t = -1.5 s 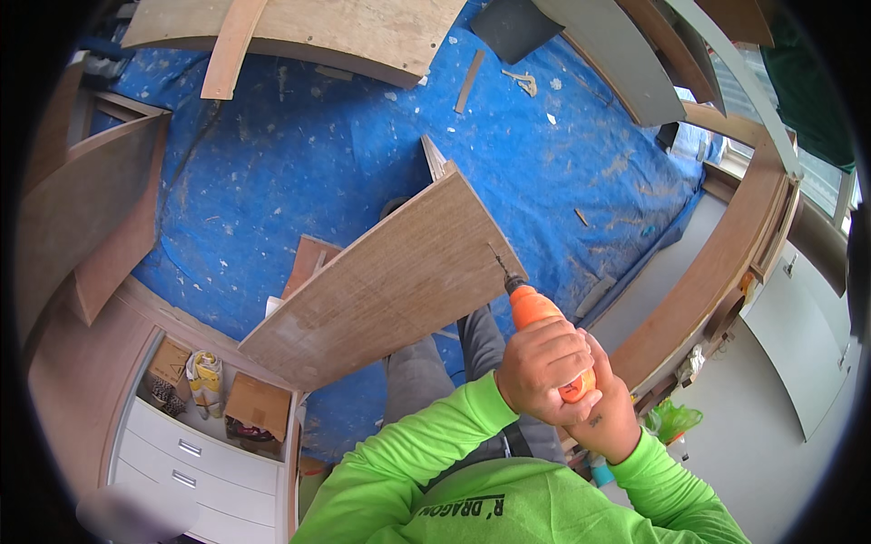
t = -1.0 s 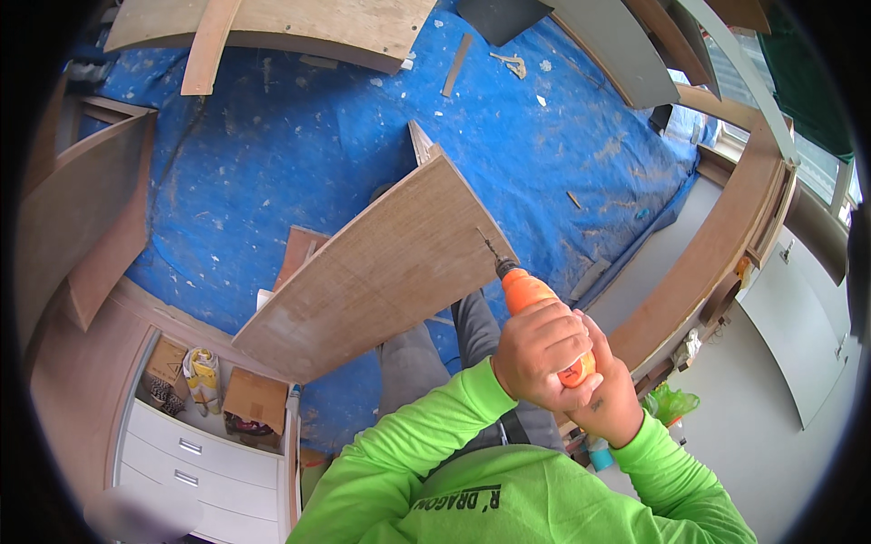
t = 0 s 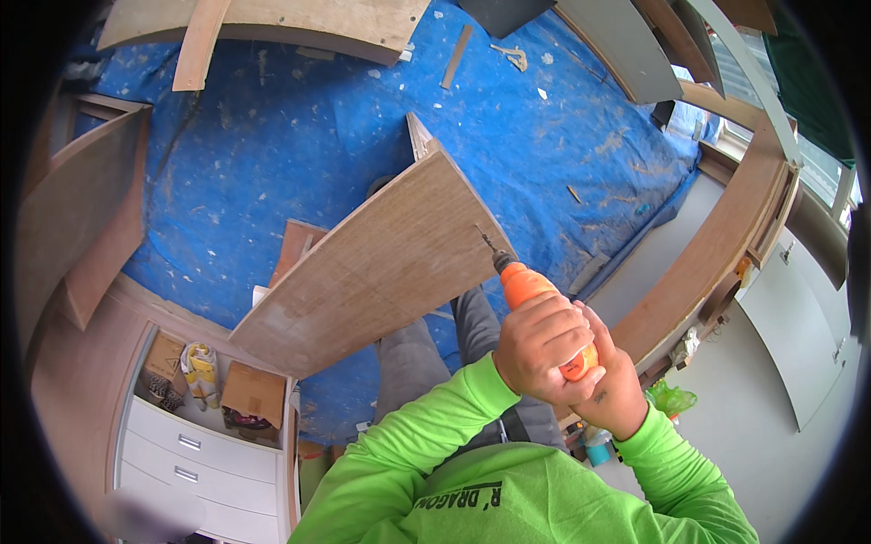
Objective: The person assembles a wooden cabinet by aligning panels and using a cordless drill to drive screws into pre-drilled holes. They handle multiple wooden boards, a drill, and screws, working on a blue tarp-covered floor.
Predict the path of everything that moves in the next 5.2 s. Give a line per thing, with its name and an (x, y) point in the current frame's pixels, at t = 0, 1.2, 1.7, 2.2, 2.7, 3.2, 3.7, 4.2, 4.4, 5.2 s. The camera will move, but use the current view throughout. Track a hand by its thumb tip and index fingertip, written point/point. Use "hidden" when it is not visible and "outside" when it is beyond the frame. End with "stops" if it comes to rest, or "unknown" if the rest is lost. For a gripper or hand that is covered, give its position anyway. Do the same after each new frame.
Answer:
orange power drill: (531, 295) (522, 283) (518, 278) (513, 277) (520, 288) (523, 310) (526, 335) (532, 357) (546, 352) (660, 396)
L-shaped plywood panel assembly: (374, 268) (374, 268) (374, 268) (374, 268) (374, 268) (374, 268) (374, 268) (374, 268) (374, 268) (418, 264)
left hand: (598, 363)/(588, 335) (589, 354)/(577, 325) (586, 348)/(573, 319) (569, 350)/(561, 315) (566, 349)/(556, 313) (559, 357)/(549, 318) (547, 354)/(537, 314) (544, 353)/(536, 312) (518, 348)/(504, 293) (419, 183)/(381, 142)
right hand: (564, 375)/(584, 302) (562, 365)/(575, 294) (559, 359)/(572, 289) (557, 353)/(563, 282) (547, 355)/(561, 287) (548, 359)/(559, 294) (546, 353)/(550, 289) (554, 350)/(548, 283) (564, 358)/(573, 295) (641, 413)/(638, 391)

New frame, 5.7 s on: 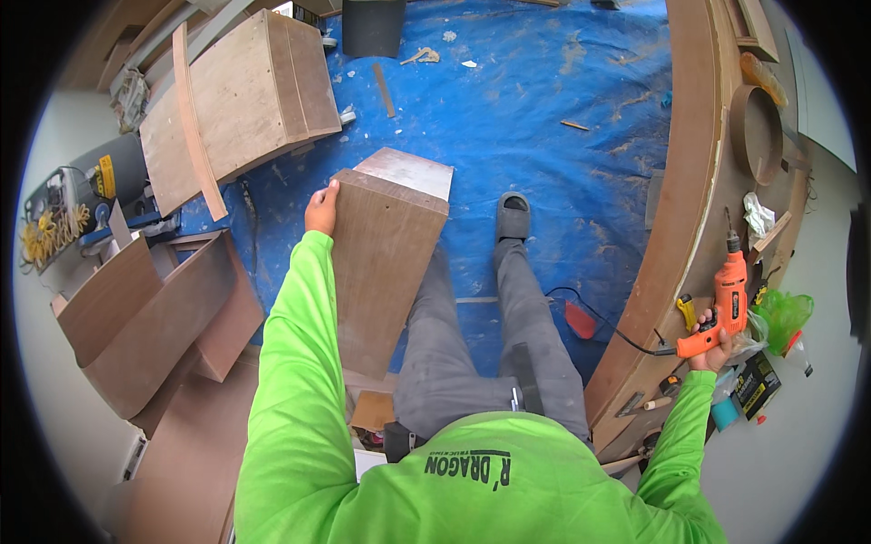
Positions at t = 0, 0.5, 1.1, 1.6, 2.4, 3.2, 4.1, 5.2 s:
orange power drill: (728, 296) (728, 284) (732, 284) (725, 279) stops
L-shaped plywood panel assembly: (381, 261) (383, 258) (396, 256) (401, 259) (445, 305) (451, 332) (429, 280) (419, 282)
left hand: (335, 181)/(332, 190) (327, 253)/(323, 259) (338, 262)/(336, 267) (344, 261)/(344, 280) (366, 336)/(334, 331) (376, 349)/(341, 349) (359, 273)/(343, 292) (344, 295)/(345, 308)
right hand: (723, 331)/(717, 306) (722, 312)/(718, 302) (727, 302)/(719, 308) (514, 243)/(516, 250) (497, 203)/(474, 229) (497, 218)/(484, 237) (490, 224)/(492, 235) (416, 195)/(435, 191)

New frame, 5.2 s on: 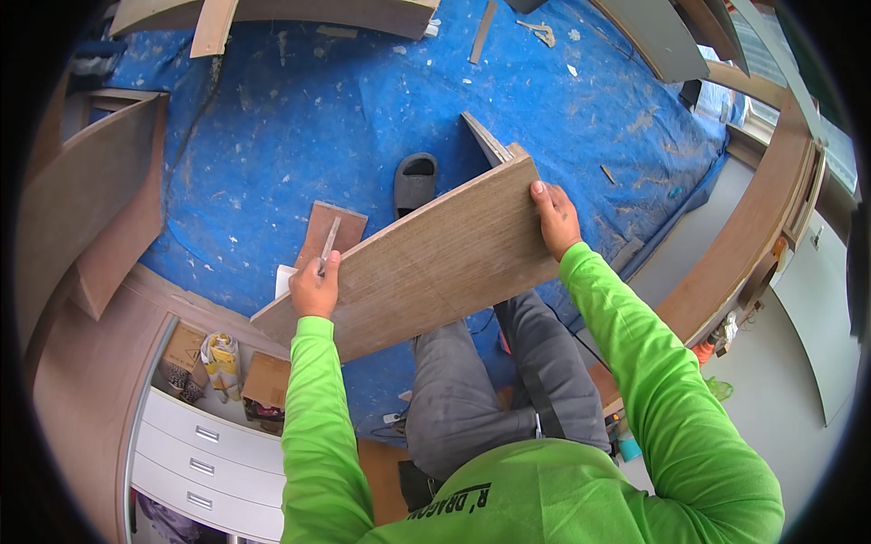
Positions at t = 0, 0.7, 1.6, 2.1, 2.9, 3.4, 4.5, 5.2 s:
left hand: (337, 254)/(323, 269) (339, 256)/(321, 274) (331, 257)/(317, 275) (321, 257)/(308, 262) (502, 431)/(499, 408) (417, 462)/(410, 450) (461, 491)/(448, 478) (470, 441)/(450, 428)
right hand: (536, 185)/(532, 185) (533, 186)/(528, 187) (526, 187)/(528, 188) (589, 210)/(582, 203) (620, 344)/(617, 364) (637, 356)/(634, 338) (499, 471)/(498, 457) (423, 464)/(410, 459)

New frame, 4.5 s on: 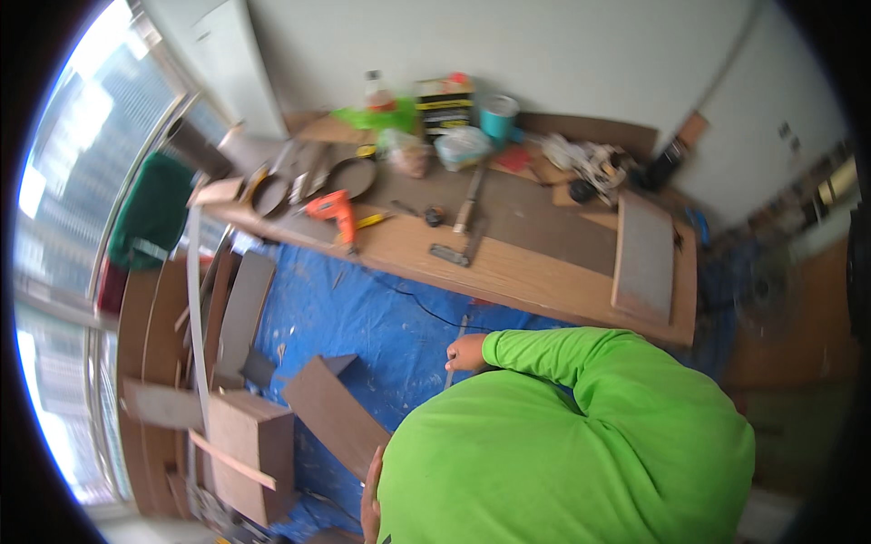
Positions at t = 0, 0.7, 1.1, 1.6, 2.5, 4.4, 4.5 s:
small white-faced plywood panel: (644, 256) (644, 256) (644, 256) (642, 261) (642, 250) (384, 450) (387, 446)
left hand: (395, 431)/(407, 435) (376, 415)/(377, 426) (378, 446)/(378, 451) (459, 490)/(451, 500) (518, 495)/(516, 504) (391, 438)/(395, 433) (395, 439)/(398, 434)
right hand: (446, 370)/(454, 363) (600, 390)/(608, 398) (608, 381)/(611, 380) (624, 325)/(618, 301) (631, 301)/(613, 290) (404, 438)/(390, 434) (399, 430)/(388, 425)

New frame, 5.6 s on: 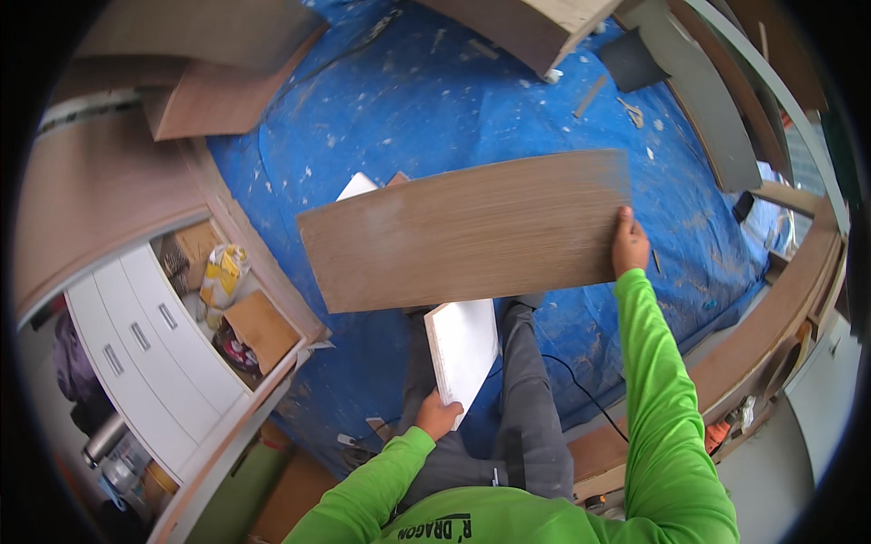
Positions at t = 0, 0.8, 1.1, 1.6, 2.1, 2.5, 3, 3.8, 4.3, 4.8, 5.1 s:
L-shaped plywood panel assembly: (470, 231) (505, 236) (523, 231) (582, 221) (551, 224) (520, 221) (468, 237) (529, 204) (556, 232) stops
small white-faced plywood panel: (461, 354) (403, 346) (400, 309) (435, 253) (412, 190) (422, 138) (437, 138) hidden hidden (441, 233) (432, 241)
left hand: (458, 405)/(453, 389) (435, 386)/(428, 376) (428, 362)/(414, 349) (441, 305)/(428, 285) (436, 243)/(425, 229) (432, 268)/(421, 253) (440, 236)/(430, 221) (458, 241)/(453, 232) (452, 221)/(447, 212) (446, 238)/(437, 225) (435, 246)/(429, 234)
right hand: (626, 207)/(623, 224) (690, 193)/(683, 196) (696, 192)/(690, 196) (701, 191)/(695, 193) (694, 189)/(695, 186) (688, 192)/(693, 181) (548, 160)/(569, 151) (661, 229)/(675, 253) (659, 229)/(669, 254) (648, 217)/(657, 236) (639, 210)/(649, 231)

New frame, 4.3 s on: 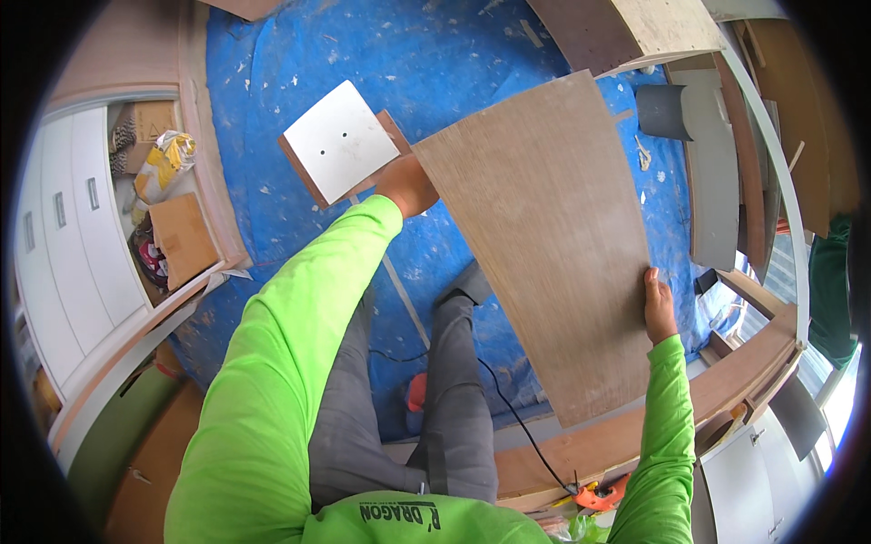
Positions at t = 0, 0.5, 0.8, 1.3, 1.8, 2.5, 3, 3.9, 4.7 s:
L-shaped plywood panel assembly: (551, 231) (549, 230) (544, 227) (545, 231) (548, 223) (547, 225) (541, 208) (539, 206) (541, 217)
small white-faced plywood panel: hidden (427, 184) (414, 188) (418, 185) (469, 134) (482, 125) (481, 111) stops
left hand: (441, 177)/(439, 165) (432, 191)/(426, 173) (417, 194)/(412, 180) (400, 181)/(419, 184) (417, 177)/(439, 179) (442, 158)/(451, 165) (433, 147)/(445, 151) (432, 153)/(437, 157) (427, 155)/(441, 159)
right hand: (652, 269)/(651, 297) (641, 254)/(639, 276) (636, 244)/(632, 268) (610, 185)/(609, 205) (594, 131)/(598, 169) (601, 144)/(606, 183) (591, 135)/(591, 171) (586, 134)/(591, 172) (549, 82)/(556, 105)

